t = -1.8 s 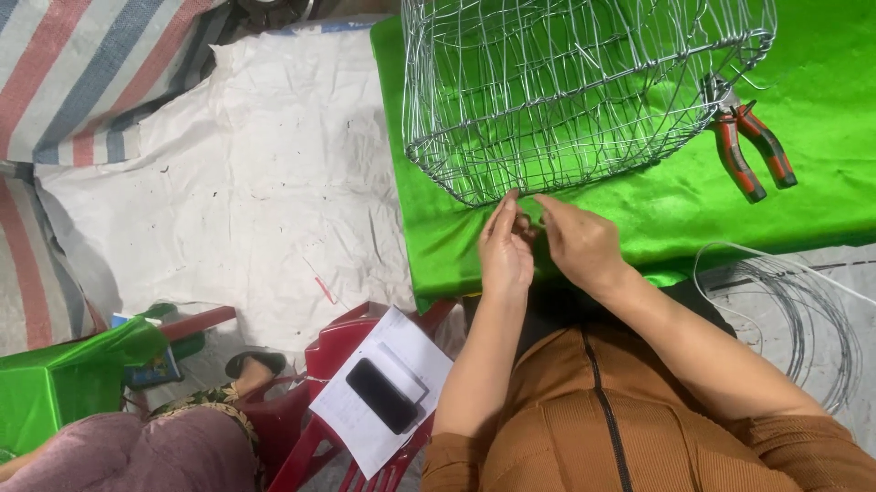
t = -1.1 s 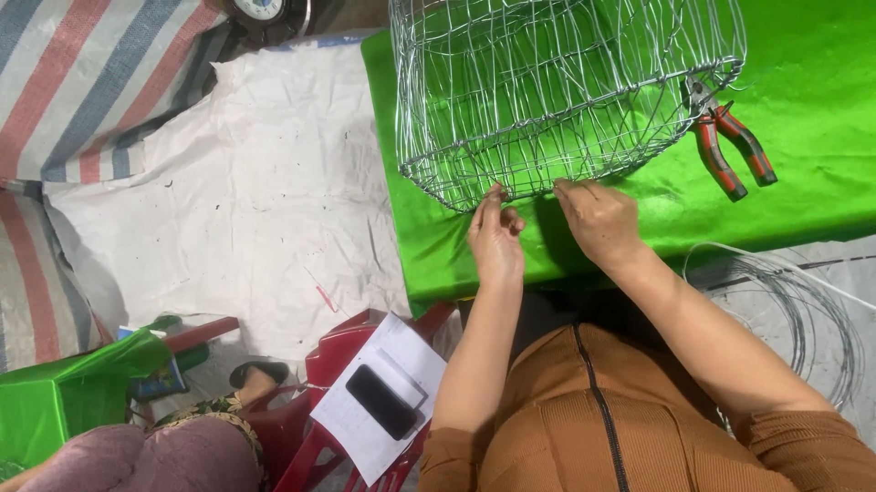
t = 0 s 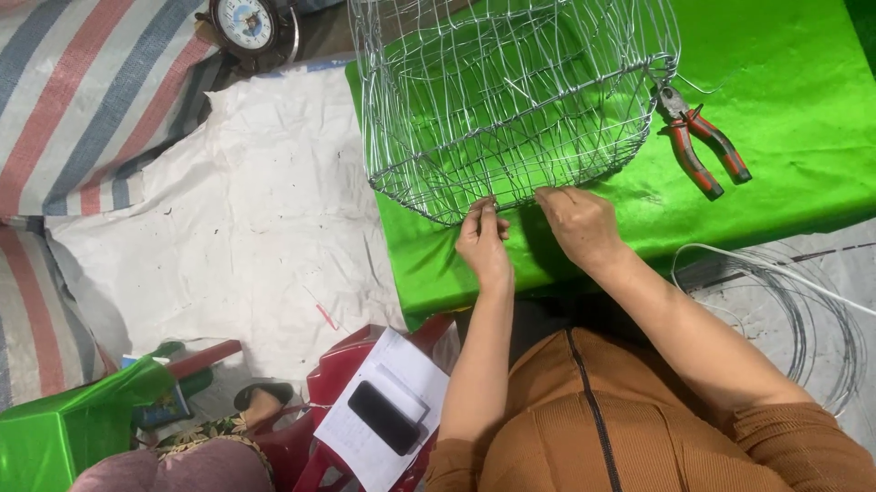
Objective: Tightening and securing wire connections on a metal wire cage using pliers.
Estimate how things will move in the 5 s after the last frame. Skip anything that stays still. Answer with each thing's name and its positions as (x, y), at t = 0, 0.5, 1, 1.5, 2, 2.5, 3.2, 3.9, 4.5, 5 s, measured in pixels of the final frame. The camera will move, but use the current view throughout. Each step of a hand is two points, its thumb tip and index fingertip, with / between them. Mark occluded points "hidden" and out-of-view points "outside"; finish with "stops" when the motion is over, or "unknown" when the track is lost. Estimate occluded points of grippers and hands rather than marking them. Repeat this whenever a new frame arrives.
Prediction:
metal wire cage: (509, 98) (502, 97) (500, 96) (493, 95) (491, 89) (497, 91) (497, 92) (491, 92) (498, 96) (500, 96)
left hand: (490, 208)/(492, 202) (493, 204)/(494, 205) (506, 205)/(497, 194) (504, 220)/(489, 205) (562, 216)/(556, 193) (555, 188)/(557, 185) (562, 187)/(564, 188) (568, 199)/(567, 174) (563, 195)/(569, 184) (563, 202)/(565, 181)
right hand: (538, 195)/(543, 197) (552, 209)/(553, 205) (546, 199)/(539, 187) (580, 201)/(574, 191) (602, 196)/(586, 175) (609, 196)/(599, 174) (613, 196)/(598, 173) (601, 211)/(600, 188) (584, 210)/(583, 183) (593, 205)/(586, 184)

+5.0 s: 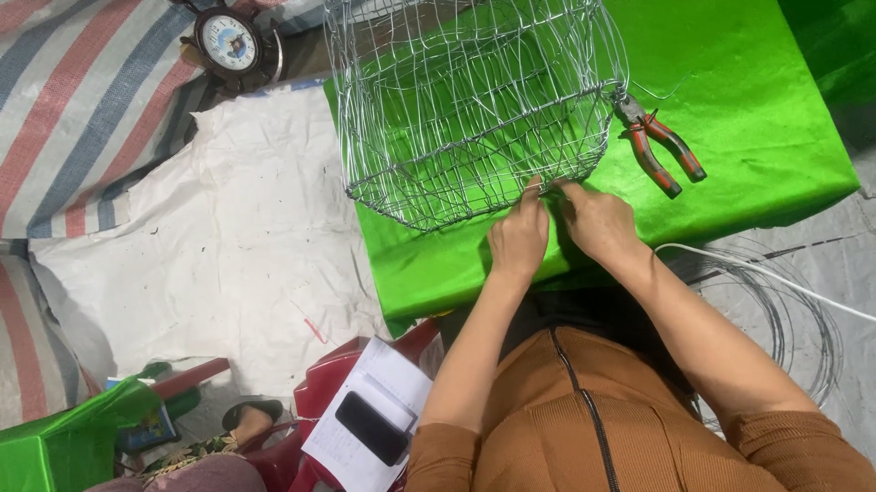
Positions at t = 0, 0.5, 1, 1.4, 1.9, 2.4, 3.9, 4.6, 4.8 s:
metal wire cage: (471, 104) (473, 107) (471, 107) (466, 112) (459, 111) (442, 112) (453, 108) (435, 116) (437, 119)
left hand: (534, 203)/(535, 182) (533, 208)/(532, 190) (532, 205)/(535, 198) (532, 203)/(535, 204) (522, 199)/(529, 206) (525, 211)/(525, 204) (515, 204)/(513, 189) (518, 211)/(517, 215) (520, 215)/(518, 216)
right hand: (565, 205)/(558, 186) (560, 211)/(560, 191) (560, 202)/(558, 195) (608, 190)/(609, 169) (587, 184)/(590, 160) (584, 181)/(583, 168) (584, 186)/(581, 181) (575, 197)/(579, 183) (575, 200)/(577, 188)

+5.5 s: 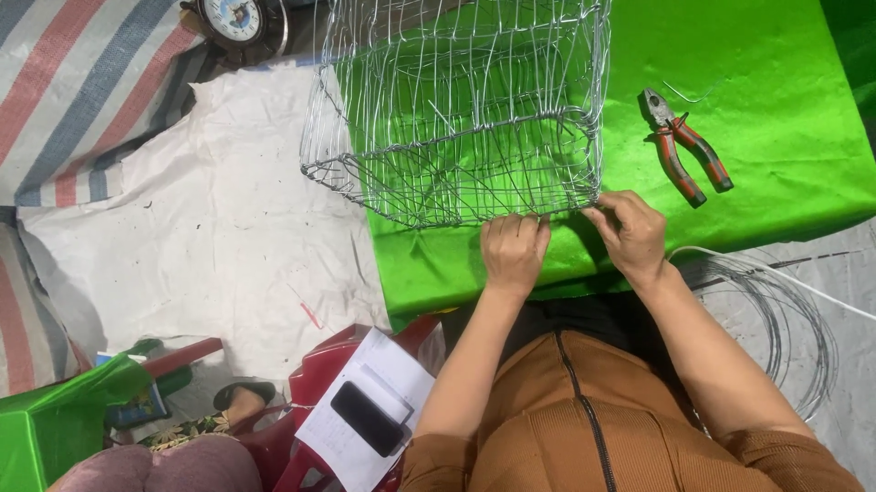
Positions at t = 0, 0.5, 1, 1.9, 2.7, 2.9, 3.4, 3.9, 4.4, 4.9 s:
metal wire cage: (458, 109) (456, 112) (458, 115) (467, 113) (483, 113) (482, 113) (474, 111) (468, 99) (489, 114) (500, 115)
left hand: (543, 217)/(531, 227) (527, 221)/(527, 224) (533, 224)/(524, 232) (540, 222)/(531, 229) (547, 220)/(538, 229) (550, 222)/(540, 229) (554, 216)/(546, 225) (559, 214)/(545, 231) (549, 228)/(543, 232) (553, 242)/(543, 221)
right hand: (588, 206)/(596, 200) (579, 211)/(593, 206) (580, 213)/(594, 211) (583, 210)/(596, 208) (593, 208)/(603, 206) (591, 210)/(603, 207) (596, 203)/(609, 200) (600, 205)/(612, 199) (598, 218)/(609, 216) (602, 214)/(617, 216)

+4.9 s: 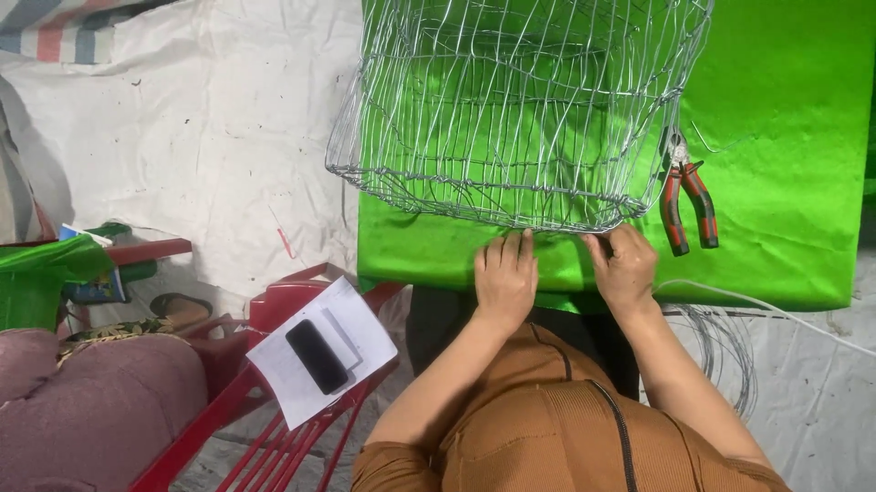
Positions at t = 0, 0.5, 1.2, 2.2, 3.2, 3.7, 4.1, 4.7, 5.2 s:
metal wire cage: (520, 109) (518, 110) (531, 113) (516, 122) (515, 122) (520, 124) (523, 125) (512, 124) (513, 127)
left hand: (532, 254)/(529, 232) (531, 256)/(526, 232) (533, 258)/(526, 232) (523, 258)/(522, 237) (509, 235)/(509, 221) (509, 234)/(513, 218) (511, 235)/(516, 221) stops
right hand: (588, 236)/(602, 243) (591, 235)/(605, 244) (548, 244)/(556, 250) (536, 236)/(546, 242) (544, 238)/(541, 235) (550, 237)/(548, 239) (558, 238)/(554, 252) (545, 240)/(543, 239) (552, 251)/(552, 243)

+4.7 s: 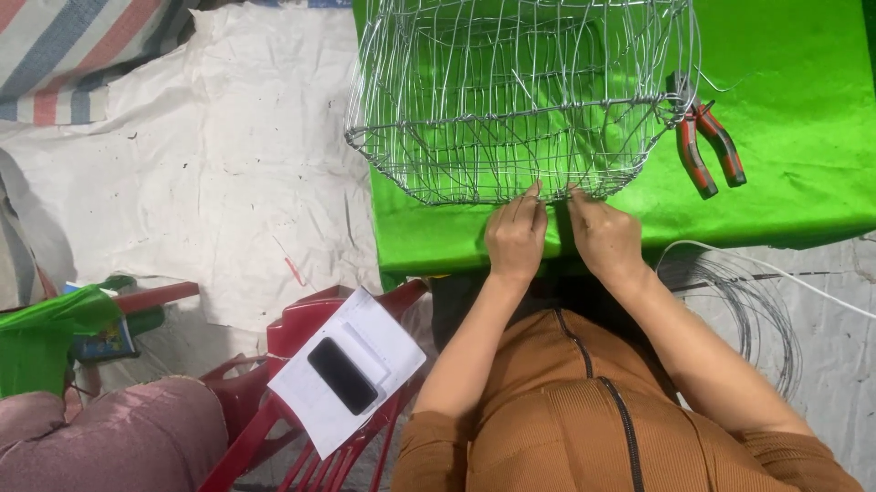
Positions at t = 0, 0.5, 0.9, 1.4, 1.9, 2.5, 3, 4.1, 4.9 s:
metal wire cage: (523, 90) (522, 92) (523, 91) (539, 98) (539, 102) (539, 101) (539, 97) (521, 89) (536, 88)
left hand: (541, 200)/(539, 193) (540, 202)/(537, 192) (536, 199)/(534, 191) (541, 196)/(540, 196) (539, 200)/(537, 199) (538, 201)/(537, 199) (538, 202)/(538, 201) (536, 217)/(535, 198) (557, 201)/(557, 208)
right hand: (571, 203)/(569, 203) (579, 215)/(579, 205) (574, 222)/(557, 195) (581, 230)/(564, 210) (575, 230)/(567, 227) (575, 228)/(567, 225) (575, 225)/(569, 226) (605, 242)/(603, 224) (606, 220)/(592, 209)

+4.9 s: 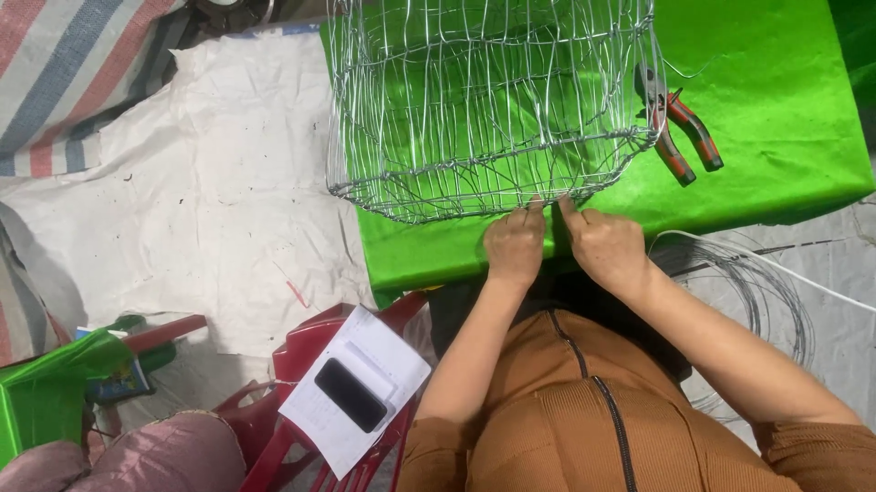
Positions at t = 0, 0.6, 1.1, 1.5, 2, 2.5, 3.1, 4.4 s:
left hand: (536, 206)/(536, 213) (533, 210)/(538, 210) (533, 214)/(538, 209) (531, 218)/(534, 202) (519, 236)/(518, 220) (489, 227)/(491, 216) (401, 234)/(396, 224) (383, 214)/(362, 206)
right hand: (586, 220)/(571, 210) (583, 225)/(566, 207) (581, 226)/(566, 206) (586, 220)/(569, 199) (573, 232)/(566, 214) (565, 241)/(558, 226) (579, 221)/(575, 204) (612, 214)/(586, 181)

